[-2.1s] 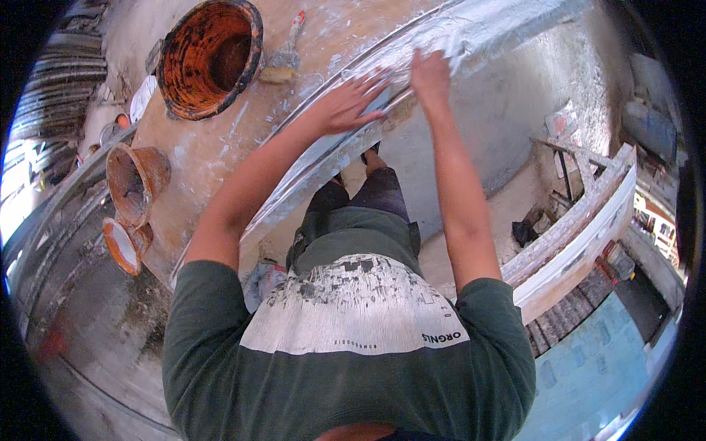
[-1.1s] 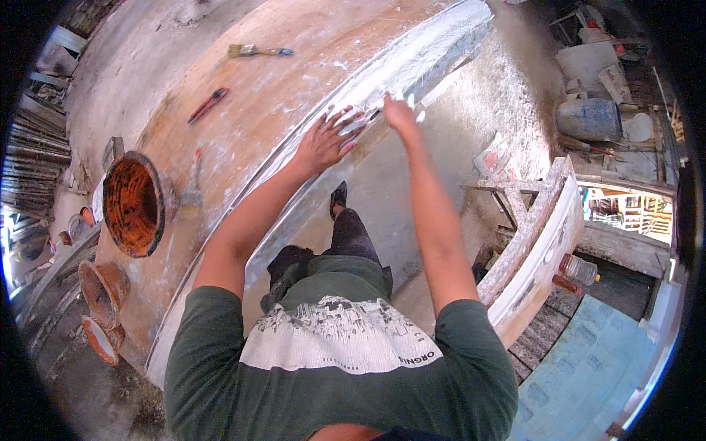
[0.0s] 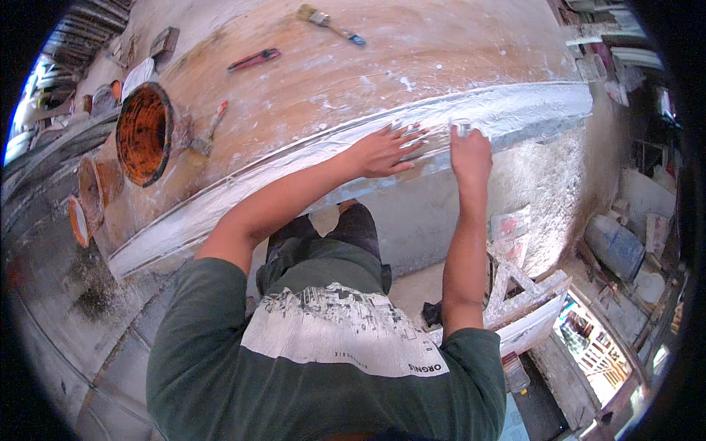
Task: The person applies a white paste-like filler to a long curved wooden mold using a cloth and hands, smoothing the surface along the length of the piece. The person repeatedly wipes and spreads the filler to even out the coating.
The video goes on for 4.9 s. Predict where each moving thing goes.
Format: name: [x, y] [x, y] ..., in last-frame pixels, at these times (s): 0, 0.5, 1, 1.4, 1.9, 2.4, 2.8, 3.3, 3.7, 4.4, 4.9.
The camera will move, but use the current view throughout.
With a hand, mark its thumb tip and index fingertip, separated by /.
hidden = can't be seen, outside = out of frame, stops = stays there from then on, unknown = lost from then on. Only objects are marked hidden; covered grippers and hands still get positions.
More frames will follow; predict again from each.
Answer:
left hand: [411, 165]/[423, 141] [262, 216]/[271, 194] [203, 229]/[205, 206] [245, 211]/[252, 182] [225, 229]/[233, 207] [247, 208]/[254, 177] [305, 183]/[315, 149] [469, 140]/[475, 114] [374, 176]/[385, 148] [390, 159]/[396, 128] [527, 130]/[526, 106]
right hand: [453, 130]/[468, 139] [306, 162]/[310, 158] [214, 213]/[216, 211] [319, 150]/[342, 151] [216, 212]/[235, 209] [351, 129]/[368, 136] [335, 132]/[359, 130] [510, 100]/[509, 112] [399, 132]/[414, 138] [427, 117]/[444, 115] [546, 92]/[545, 102]

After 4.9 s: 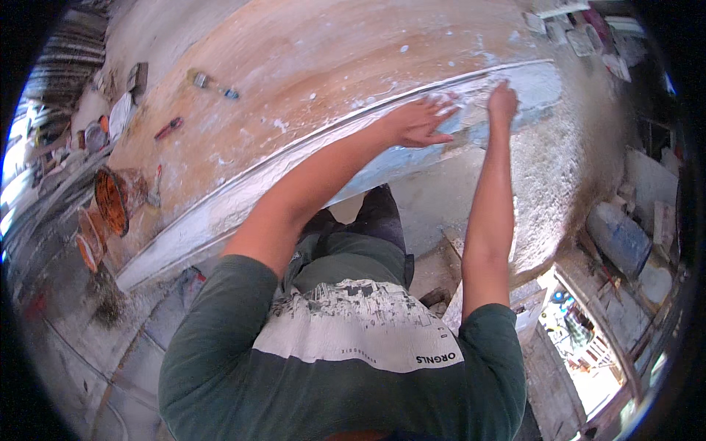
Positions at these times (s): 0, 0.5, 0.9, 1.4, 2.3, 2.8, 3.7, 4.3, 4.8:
left hand: [447, 140]/[451, 107] [302, 197]/[314, 170] [286, 193]/[293, 162] [413, 135]/[416, 101] [460, 135]/[467, 108] [485, 114]/[485, 85] [536, 95]/[532, 81] [352, 131]/[335, 135] [242, 160]/[232, 148]
right hand: [490, 80]/[495, 91] [352, 131]/[378, 134] [319, 137]/[345, 137] [516, 73]/[514, 84] [474, 92]/[484, 98] [525, 67]/[528, 77] [547, 106]/[549, 92] [422, 139]/[415, 123] [318, 119]/[331, 101]

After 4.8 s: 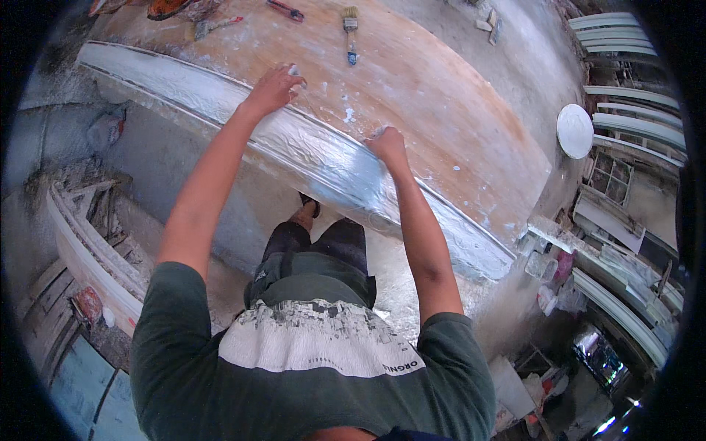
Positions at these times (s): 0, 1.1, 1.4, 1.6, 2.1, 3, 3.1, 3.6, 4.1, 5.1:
left hand: [296, 96]/[302, 82] [261, 100]/[261, 96] [216, 85]/[213, 86] [191, 81]/[185, 78] [132, 64]/[129, 62] [80, 80]/[82, 83] [80, 75]/[83, 78] [87, 60]/[89, 53] [94, 67]/[99, 65] [134, 70]/[149, 59]
right hand: [366, 138]/[382, 139] [290, 126]/[305, 112] [264, 129]/[275, 120] [226, 115]/[242, 105] [158, 77]/[168, 70] [100, 68]/[107, 60] [100, 68]/[107, 60] [107, 71]/[115, 65] [111, 68]/[119, 62] [150, 50]/[166, 56]

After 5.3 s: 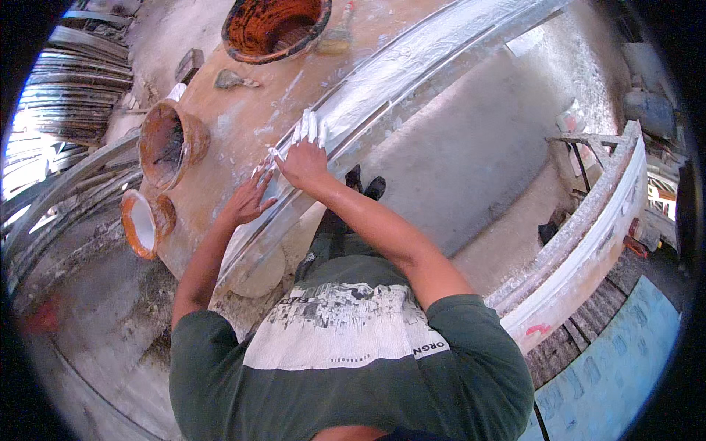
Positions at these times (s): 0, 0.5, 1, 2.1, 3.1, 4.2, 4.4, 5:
left hand: [275, 199]/[269, 172] [310, 170]/[307, 137] [390, 92]/[383, 63] [509, 25]/[508, 16] [526, 16]/[520, 10] [476, 42]/[463, 28] [484, 33]/[471, 19] [511, 14]/[500, 1]
right hand: [277, 149]/[301, 133] [403, 59]/[416, 65] [442, 16]/[455, 20] [529, 6]/[530, 16] [532, 1]/[536, 8] [478, 18]/[482, 19] [486, 5]/[494, 14] outside

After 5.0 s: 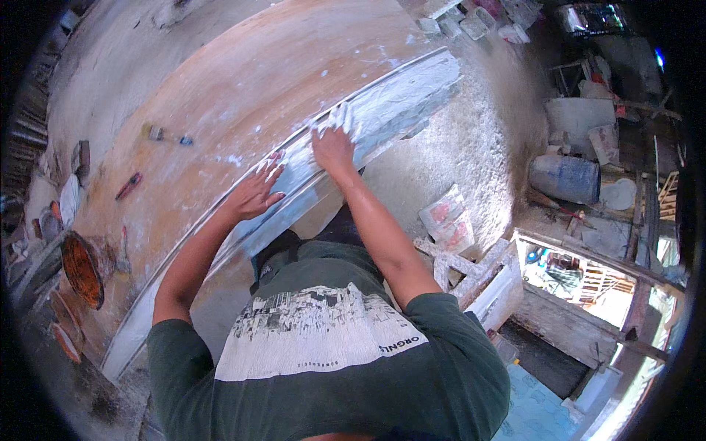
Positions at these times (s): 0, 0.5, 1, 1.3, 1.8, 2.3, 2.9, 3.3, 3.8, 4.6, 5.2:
left hand: [282, 194]/[281, 165] [368, 132]/[360, 106] [430, 101]/[429, 82] [364, 149]/[361, 124] [290, 192]/[274, 168] [326, 172]/[325, 151] [373, 135]/[380, 121] [348, 144]/[351, 128] [349, 154]/[355, 143] [334, 151]/[335, 132] [351, 159]/[355, 146]
right hand: [317, 129]/[336, 126] [445, 82]/[439, 83] [438, 93]/[435, 94] [380, 111]/[388, 111] [349, 143]/[351, 139] [359, 115]/[367, 114] [411, 101]/[416, 100] [389, 130]/[398, 126] [370, 136]/[383, 130] [355, 145]/[367, 145] [375, 126]/[387, 122]

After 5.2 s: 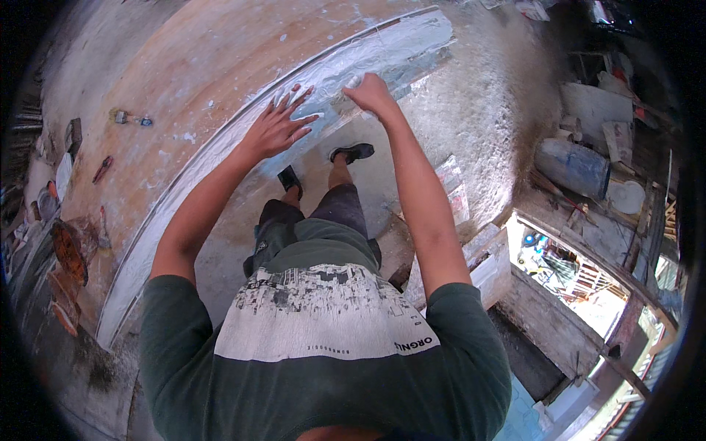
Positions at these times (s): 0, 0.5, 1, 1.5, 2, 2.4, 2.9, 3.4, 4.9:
left hand: [311, 129]/[318, 114] [333, 101]/[340, 82] [342, 107]/[352, 93] [354, 87]/[362, 69] [353, 96]/[363, 82] [362, 87]/[367, 76] [389, 70]/[393, 56] [402, 65]/[404, 56] [284, 147]/[285, 122]
right hand: [344, 92]/[361, 87] [365, 88]/[381, 84] [366, 84]/[375, 90] [376, 85]/[387, 88] [355, 87]/[384, 72] [369, 71]/[394, 66] [419, 55]/[426, 65] [409, 52]/[421, 55] [298, 112]/[318, 102]

